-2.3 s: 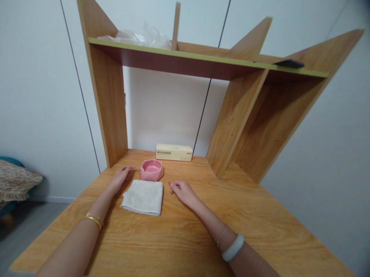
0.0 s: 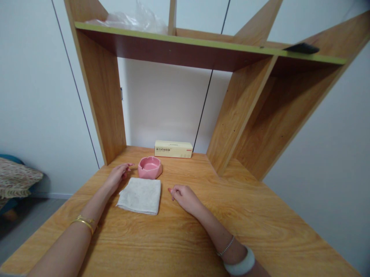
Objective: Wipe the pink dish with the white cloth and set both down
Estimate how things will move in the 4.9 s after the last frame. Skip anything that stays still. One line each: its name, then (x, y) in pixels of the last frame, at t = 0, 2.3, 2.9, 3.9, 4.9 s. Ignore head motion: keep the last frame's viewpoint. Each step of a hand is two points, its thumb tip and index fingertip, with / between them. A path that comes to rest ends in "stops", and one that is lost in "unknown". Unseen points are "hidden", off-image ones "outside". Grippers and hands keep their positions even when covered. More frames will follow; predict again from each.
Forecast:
pink dish: (150, 167) (151, 168) (162, 182) (168, 177) (169, 178)
white cloth: (140, 195) (188, 182) (177, 178) (181, 185) (181, 188)
left hand: (129, 166)/(132, 166) (149, 165)/(145, 163) (158, 173)/(155, 166) (169, 182)/(165, 166) (170, 185)/(167, 168)
right hand: (169, 190)/(172, 201) (190, 170)/(189, 173) (176, 170)/(174, 171) (181, 176)/(187, 163) (180, 175)/(190, 161)

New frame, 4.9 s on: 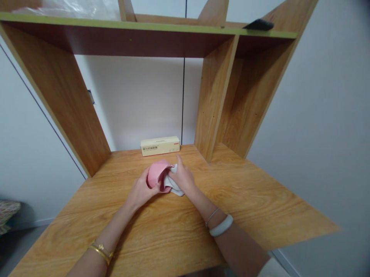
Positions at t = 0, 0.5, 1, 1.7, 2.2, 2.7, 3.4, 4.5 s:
pink dish: (158, 176) (158, 169) (158, 173) (157, 179) (156, 171) (160, 166) (157, 177) (142, 171)
white cloth: (173, 182) (172, 182) (171, 181) (171, 184) (171, 182) (172, 183) (171, 187) (178, 194)
right hand: (169, 170)/(177, 155) (169, 170)/(174, 157) (170, 168)/(177, 155) (168, 171)/(175, 156) (168, 170)/(174, 154) (171, 168)/(176, 157) (168, 173)/(173, 155) (172, 177)/(175, 180)

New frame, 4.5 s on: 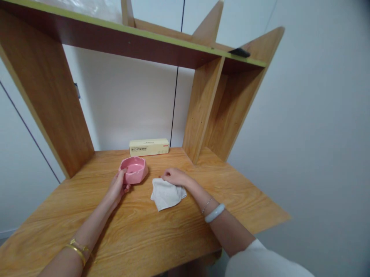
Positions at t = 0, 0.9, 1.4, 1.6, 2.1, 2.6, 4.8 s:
pink dish: (134, 170) (175, 167) stops
white cloth: (167, 193) (169, 202) (170, 201) (172, 195) (186, 187) (185, 179) (178, 200)
left hand: (129, 169)/(129, 173) (149, 177)/(150, 175) (162, 189)/(159, 190) (175, 176)/(174, 180) (195, 163)/(197, 165) (170, 156)/(174, 161) (165, 204)/(170, 200)
right hand: (161, 178)/(164, 181) (180, 163)/(181, 170) (187, 172)/(185, 170) (194, 183)/(191, 174) (202, 181)/(203, 172) (195, 156)/(196, 153) (192, 212)/(184, 200)

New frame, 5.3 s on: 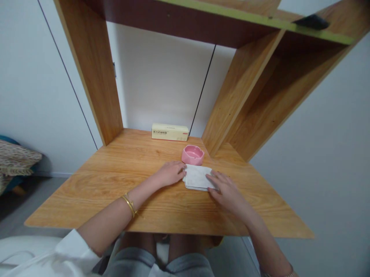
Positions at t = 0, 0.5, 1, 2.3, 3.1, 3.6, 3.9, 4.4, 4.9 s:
left hand: (187, 174)/(187, 170) (162, 157)/(161, 164) (166, 162)/(162, 170) stops
right hand: (214, 188)/(207, 176) (163, 177)/(159, 184) (166, 177)/(160, 181) stops

